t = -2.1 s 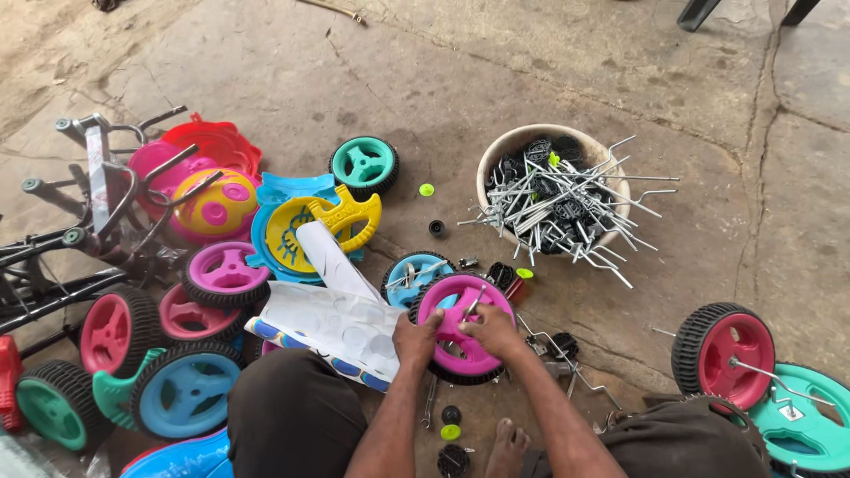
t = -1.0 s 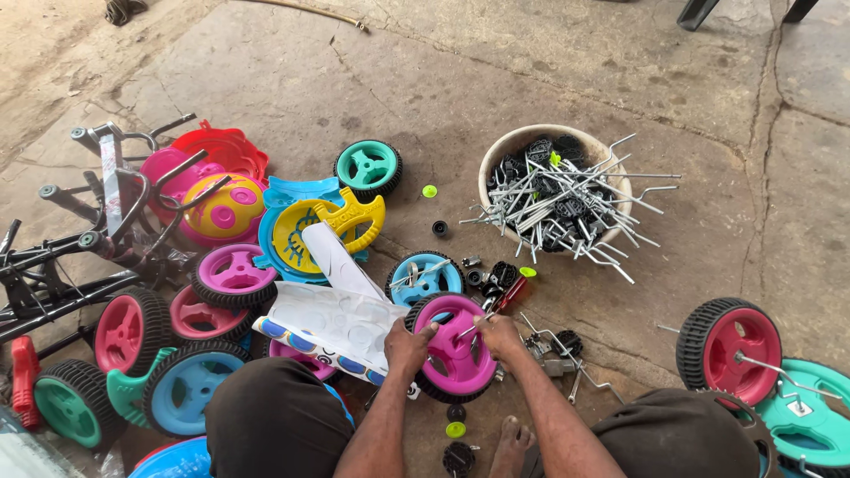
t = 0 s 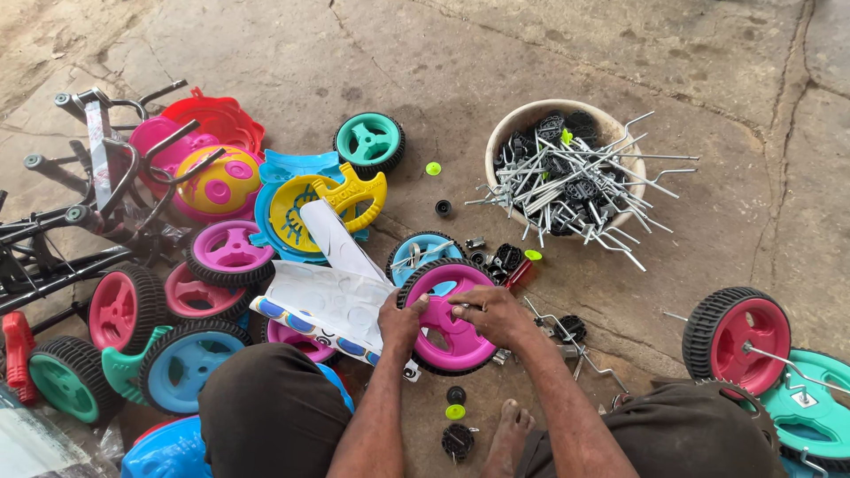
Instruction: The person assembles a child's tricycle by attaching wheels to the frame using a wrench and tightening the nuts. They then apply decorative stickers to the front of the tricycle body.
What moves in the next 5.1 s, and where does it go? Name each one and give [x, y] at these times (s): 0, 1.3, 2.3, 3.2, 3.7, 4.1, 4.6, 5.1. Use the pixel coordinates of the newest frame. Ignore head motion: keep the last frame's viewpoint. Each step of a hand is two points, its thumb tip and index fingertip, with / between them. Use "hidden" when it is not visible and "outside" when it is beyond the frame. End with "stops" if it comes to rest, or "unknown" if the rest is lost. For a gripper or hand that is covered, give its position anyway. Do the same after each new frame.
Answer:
pink wheel with black tyre: [450, 317] [447, 311] [444, 306] [449, 310] [447, 309] [442, 303] stops
bent metal crank axle: [462, 308] [459, 299] [460, 294] [469, 300] [467, 298] [461, 290] [454, 289] [462, 290]
small square metal plate: hidden hidden [486, 290] [450, 307] [448, 306] [444, 300] stops
left hand: [433, 283]/[414, 274] [428, 280]/[411, 275] [417, 278]/[402, 285] [420, 280]/[404, 285] [418, 281]/[399, 290] [414, 277]/[394, 289] stops
right hand: [457, 313]/[452, 301] [458, 294]/[464, 290] [489, 281]/[485, 274] [499, 284]/[495, 276] [484, 281]/[483, 271] [469, 289]/[470, 278] [459, 286]/[465, 281] [466, 304]/[470, 271]

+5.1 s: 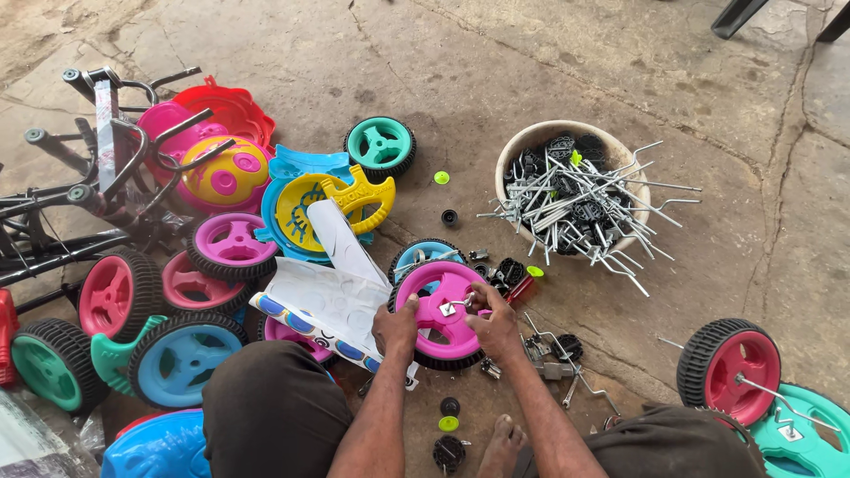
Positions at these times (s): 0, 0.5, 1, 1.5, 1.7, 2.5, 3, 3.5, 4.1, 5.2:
right hand: [467, 316]/[472, 283] [462, 321]/[467, 284] [451, 318]/[458, 308] [443, 313]/[450, 290] [459, 314]/[463, 270] [441, 303]/[448, 298] [476, 310]/[462, 284] [474, 315]/[459, 285] [474, 319]/[460, 292] [444, 316]/[451, 296]

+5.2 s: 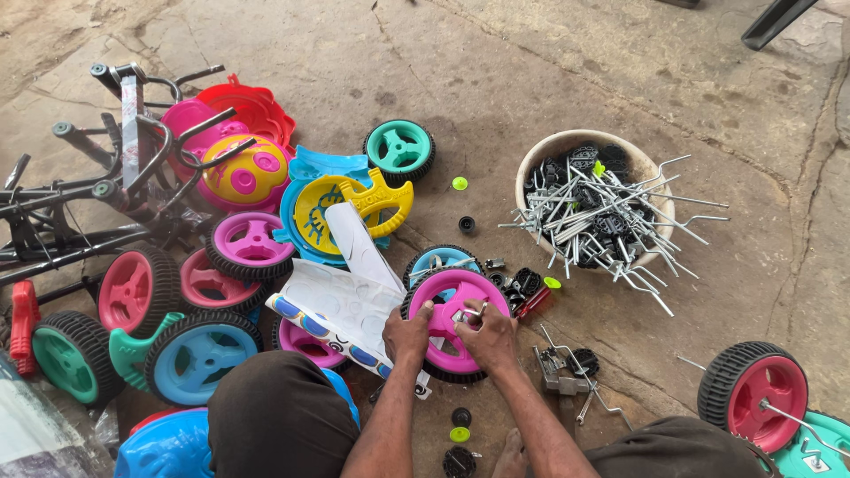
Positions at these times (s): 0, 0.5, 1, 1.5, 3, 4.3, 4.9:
pink wheel with black tyre: [456, 323] [481, 298] [535, 266] [514, 271] [512, 270] [477, 315] [470, 320]
bent metal crank axle: [473, 312] [523, 287] [482, 257] [455, 272] [453, 260] [499, 304] [484, 306]
small square metal plate: [460, 317] hidden hidden hidden hidden [486, 310] [475, 316]
left hand: [435, 292]/[408, 299] [438, 251]/[450, 259] [490, 300]/[467, 288] [466, 273]/[469, 266] [505, 325]/[461, 272] [462, 306]/[423, 288] [457, 307]/[415, 291]
right hand: [459, 324]/[467, 304] [509, 278]/[499, 282] [554, 252]/[530, 232] [540, 256]/[515, 237] [565, 252]/[526, 236] [495, 295]/[495, 305] [494, 339]/[495, 292]

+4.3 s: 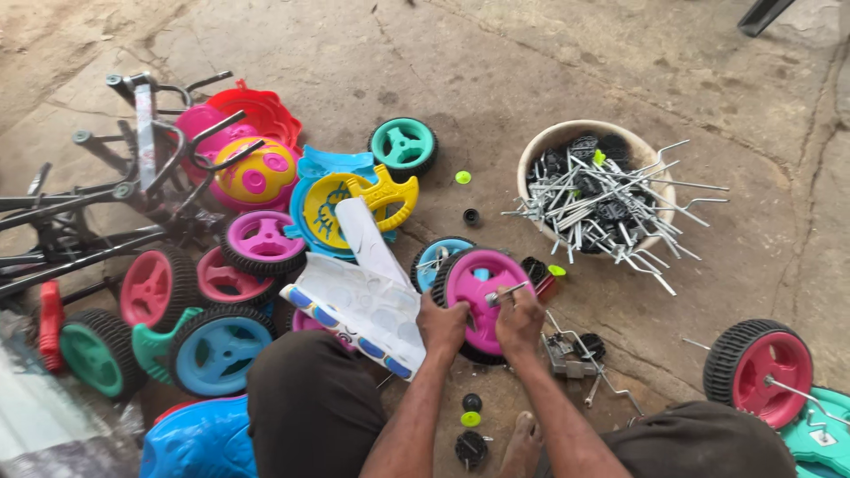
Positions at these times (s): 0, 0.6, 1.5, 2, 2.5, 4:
pink wheel with black tyre: [483, 303] [477, 309] [481, 314] [481, 314] [480, 313] [452, 237]
bent metal crank axle: [505, 292] [489, 295] [497, 303] [499, 304] [494, 309] [491, 260]
small square metal plate: [491, 299] [481, 305] [485, 310] [486, 309] [485, 313] [463, 244]
left hand: [468, 293]/[429, 278] [464, 295]/[422, 281] [473, 296]/[431, 278] [471, 294]/[432, 275] [470, 298]/[442, 283] [443, 240]/[411, 200]
right hand: [500, 284]/[500, 294] [501, 327]/[500, 281] [480, 304]/[495, 313] [481, 302]/[491, 310] [480, 309]/[493, 307] [544, 284]/[545, 291]

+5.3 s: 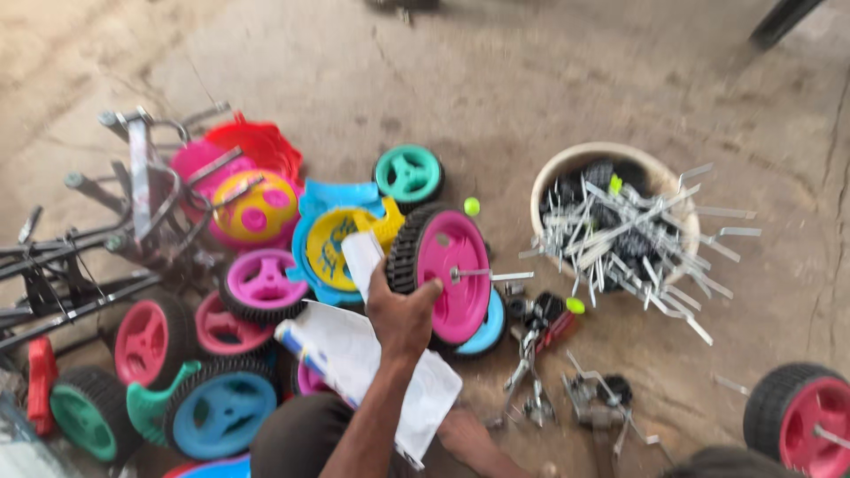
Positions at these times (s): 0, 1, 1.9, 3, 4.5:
pink wheel with black tyre: [441, 276] [418, 252] [437, 266] [442, 284] [474, 283]
bent metal crank axle: [483, 275] [470, 254] [480, 265] [490, 288] [515, 295]
small square metal plate: [454, 275] [434, 251] [452, 264] [457, 285] [486, 285]
steel wrench: hidden [548, 315] [585, 331] [628, 295] [539, 301]
left hand: [436, 281]/[399, 252] [411, 267]/[377, 236] [418, 277]/[392, 240] [435, 290]/[397, 252] [452, 295]/[418, 249]
right hand: [428, 421]/[412, 409] [560, 317]/[549, 306] [588, 330]/[565, 288] [652, 267]/[635, 256] [569, 323]/[562, 319]

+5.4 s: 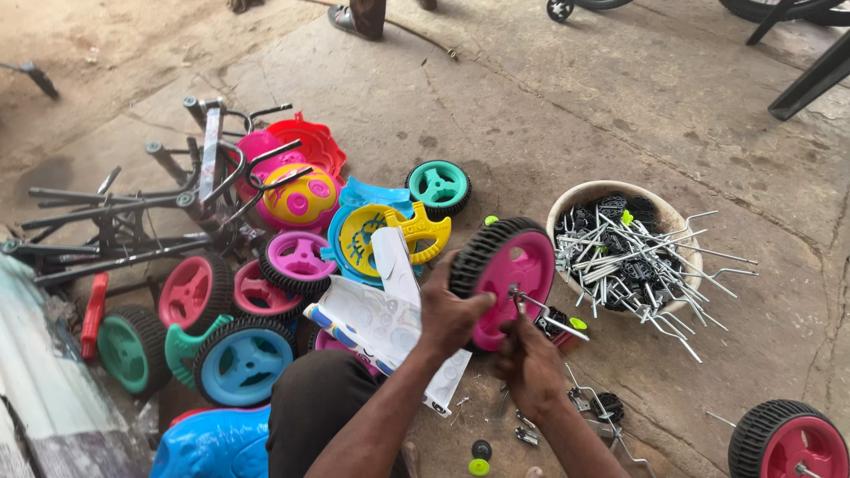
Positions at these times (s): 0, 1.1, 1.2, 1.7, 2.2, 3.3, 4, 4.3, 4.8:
pink wheel with black tyre: [505, 283] [515, 324] [511, 321] [509, 288] [512, 307] [507, 289] [500, 283] stops
bent metal crank axle: [543, 312] [544, 361] [541, 359] [544, 319] [543, 342] [545, 328] [535, 315] [541, 313] [535, 321]
small square metal plate: [514, 291] [524, 335] [520, 330] [520, 298] [522, 316] [516, 301] [511, 292] stops
steel wrench: [518, 335] [588, 342] [575, 347] [525, 340] [579, 333] [493, 355] [550, 330] [502, 338] [553, 320]
left hand: [491, 294]/[470, 253] [496, 327]/[491, 276] [494, 324]/[489, 274] [487, 301]/[467, 260] [489, 309]/[475, 266] [486, 299]/[460, 260] [476, 292]/[459, 251] stops
right hand: [527, 319]/[508, 332] [546, 344]/[544, 341] [542, 340]/[536, 336] [529, 319]/[516, 326] [538, 329]/[535, 324] [504, 343]/[487, 355] [541, 322]/[532, 331] [512, 328]/[501, 336] [549, 314]/[541, 319]

